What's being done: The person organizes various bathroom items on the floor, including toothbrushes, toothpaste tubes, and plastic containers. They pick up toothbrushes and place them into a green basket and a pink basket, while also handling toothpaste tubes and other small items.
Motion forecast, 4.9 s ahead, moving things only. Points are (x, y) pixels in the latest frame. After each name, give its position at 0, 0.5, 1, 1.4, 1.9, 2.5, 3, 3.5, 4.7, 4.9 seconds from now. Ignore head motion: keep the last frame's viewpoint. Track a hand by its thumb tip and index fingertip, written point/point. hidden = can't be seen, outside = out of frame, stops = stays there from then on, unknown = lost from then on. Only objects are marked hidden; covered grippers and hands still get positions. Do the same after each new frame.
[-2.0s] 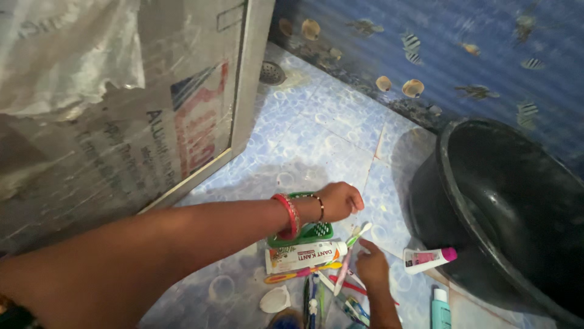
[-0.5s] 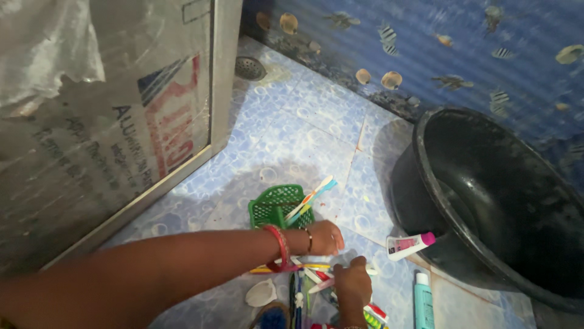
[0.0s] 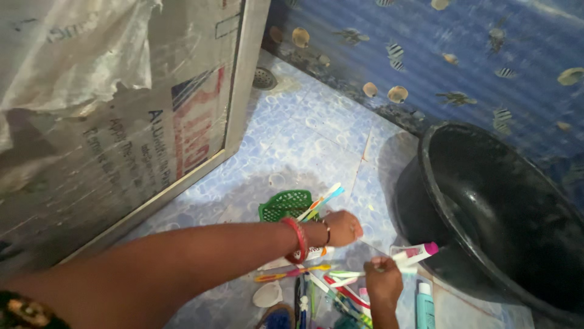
yellow and pink toothbrush: (294, 273) (294, 273) (294, 273) (294, 273) (294, 273) (294, 273) (294, 273) (314, 270) (326, 222) (332, 225)
pale pink and white toothbrush: (363, 275) (330, 202) (318, 202) hidden hidden hidden hidden hidden hidden hidden
white and green toothbrush with teal bristles: (367, 273) (332, 218) (331, 218) (325, 228) (324, 228) (323, 220) (329, 213) (335, 207) stops
left hand: (358, 235)/(360, 235) (359, 188)/(362, 179) (331, 186)/(338, 182) (323, 203)/(331, 200) (321, 220)/(321, 221) (327, 209)/(339, 197) (358, 210)/(358, 210) (347, 233)/(352, 236) (325, 221)/(336, 211) (321, 224)/(330, 218)
right hand: (368, 264)/(374, 263) (330, 199)/(334, 198) (323, 210)/(332, 197) (317, 231)/(319, 215) (323, 228)/(321, 221) (328, 227)/(333, 192) (325, 268)/(319, 259) (339, 255)/(343, 258) (338, 219)/(348, 205) (342, 230)/(354, 213)

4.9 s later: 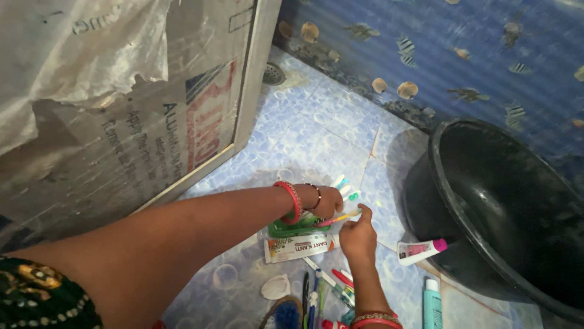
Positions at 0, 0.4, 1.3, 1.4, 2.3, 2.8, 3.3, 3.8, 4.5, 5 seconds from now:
white toothbrush with green accents: (328, 279) (328, 279) (327, 275) (337, 267) (343, 205) (331, 203) (331, 193) stops
blue and white toothbrush: (313, 298) (313, 298) (313, 298) (313, 298) (313, 298) (313, 298) (313, 298) (313, 298) (330, 298) (325, 320)
left hand: (328, 217)/(336, 211) (341, 213)/(343, 213) (348, 220)/(352, 223) (350, 229)/(355, 229) (327, 204)/(336, 200) (325, 209)/(318, 204) (326, 203)/(324, 197) (347, 215)/(338, 214) (348, 235)/(343, 232) (330, 248)/(324, 244)
right hand: (349, 224)/(361, 206) (345, 264)/(345, 259) (339, 290)/(347, 282) (351, 281)/(354, 274) (355, 195)/(352, 190) (341, 204)/(349, 186) (354, 205)/(361, 186) (314, 280)/(328, 278) (330, 285)/(333, 277) (324, 307)/(328, 304)

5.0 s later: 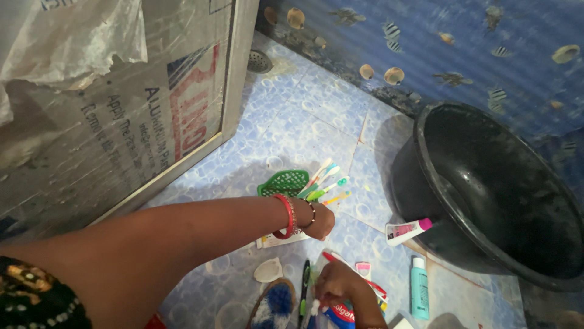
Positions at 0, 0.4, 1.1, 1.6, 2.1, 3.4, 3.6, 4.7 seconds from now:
lavender toothbrush: hidden (316, 308) (350, 224) (320, 175) (314, 184) (315, 193) stops
blue and white toothbrush: (316, 306) (312, 307) (304, 310) (304, 310) (304, 310) (304, 310) (304, 310) (376, 300)
left hand: (321, 237)/(315, 233) (314, 245)/(311, 245) (365, 204)/(363, 197) (337, 158)/(341, 150) (318, 178)/(322, 169) (306, 205)/(297, 198) (313, 223)/(311, 217) (296, 314)/(299, 314)
right hand: (316, 295)/(319, 292) (312, 274)/(318, 271) (367, 195)/(370, 192) (341, 198)/(344, 191) (341, 225)/(345, 216) (369, 291)/(367, 283) (353, 282)/(356, 281) (369, 270)/(366, 271)

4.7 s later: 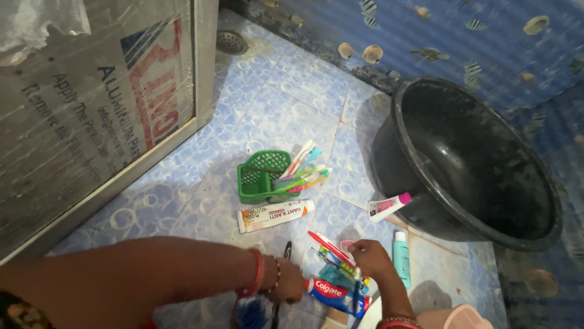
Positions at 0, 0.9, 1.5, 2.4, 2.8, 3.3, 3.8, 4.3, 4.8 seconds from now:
blue and white toothbrush: (357, 278) (350, 306) (371, 273) (335, 234) (319, 247) (320, 226) (283, 161) (247, 174) (243, 174)
blue and green striped kids' toothbrush: (332, 262) (332, 262) (340, 249) (312, 242) (304, 261) (300, 249) (300, 249) (300, 249) (298, 240)
yellow and green striped kids' toothbrush: (343, 266) (346, 256) (347, 252) (319, 256) (312, 257) stops
black and green toothbrush: (283, 274) (290, 274) (322, 219) (319, 224) (297, 263) (281, 264) stops
left hand: (279, 297)/(283, 298) (293, 309)/(297, 303) (354, 221)/(352, 211) (342, 226)/(336, 228) (315, 246)/(303, 242) (330, 214)/(324, 206) (289, 152)/(297, 141) (260, 171)/(258, 163) (243, 172)/(241, 165)
right hand: (350, 249)/(348, 250) (338, 281)/(339, 272) (347, 241)/(344, 239) (351, 218)/(358, 200) (317, 232)/(314, 218) (330, 202)/(333, 195) (308, 171)/(309, 168) (318, 218)/(316, 215) (293, 247)/(305, 242)

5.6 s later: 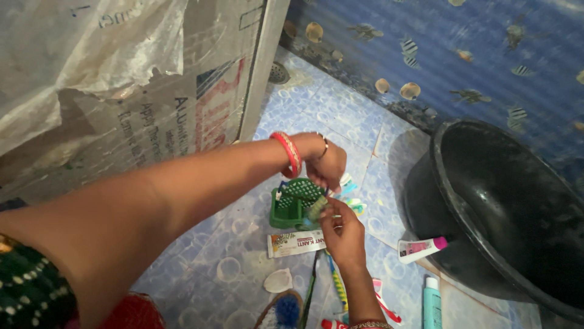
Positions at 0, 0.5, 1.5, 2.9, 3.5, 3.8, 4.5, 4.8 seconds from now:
blue and green striped kids' toothbrush: (318, 207) (289, 198) (289, 203) stops
yellow and green striped kids' toothbrush: (339, 287) (339, 287) (329, 213) (301, 207) hidden hidden hidden hidden
black and green toothbrush: (311, 287) (311, 287) (311, 287) (315, 289) (350, 230) (300, 195) (278, 194) (278, 194)
left hand: (336, 193)/(326, 189) (299, 190)/(291, 186) (342, 206)/(336, 200) (311, 205)/(306, 208) (375, 174)/(361, 188) (367, 172)/(351, 177) (351, 183)/(337, 184) (376, 204)/(367, 203)
right hand: (326, 216)/(330, 202) (343, 249)/(343, 248) (330, 216)/(334, 210) (314, 288)/(320, 284) (349, 233)/(354, 225) (303, 199)/(310, 194) (352, 215)/(348, 211) (383, 286)/(379, 281)

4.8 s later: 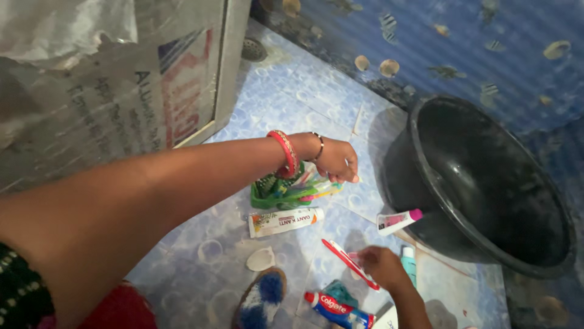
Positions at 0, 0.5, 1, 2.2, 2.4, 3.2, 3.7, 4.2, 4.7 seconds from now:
red toothbrush: (349, 263) (352, 261) (359, 261) (312, 167) (298, 171) (294, 166) stops
slim white toothbrush: (351, 260) (354, 260) (361, 263) (333, 188) (315, 188) (314, 190) (314, 190) hidden hidden
blue and red Colgate toothpaste tube: (339, 311) (339, 311) (339, 311) (339, 311) (339, 311) (339, 311) (333, 256) (323, 181) (273, 183)
left hand: (356, 181)/(347, 181) (363, 214)/(363, 218) (340, 242)/(338, 245) (334, 163)/(329, 158) (315, 167)/(311, 166) (334, 164)/(325, 158) (348, 170)/(340, 167) (328, 140)/(315, 142) (310, 142)/(298, 146)
right hand: (364, 261)/(360, 257) (370, 299)/(376, 283) (370, 285)/(375, 281) (356, 179)/(357, 181) (332, 179)/(337, 178) (335, 258)/(331, 252) (327, 290)/(328, 270) (337, 177)/(342, 160) (283, 179)/(281, 158)

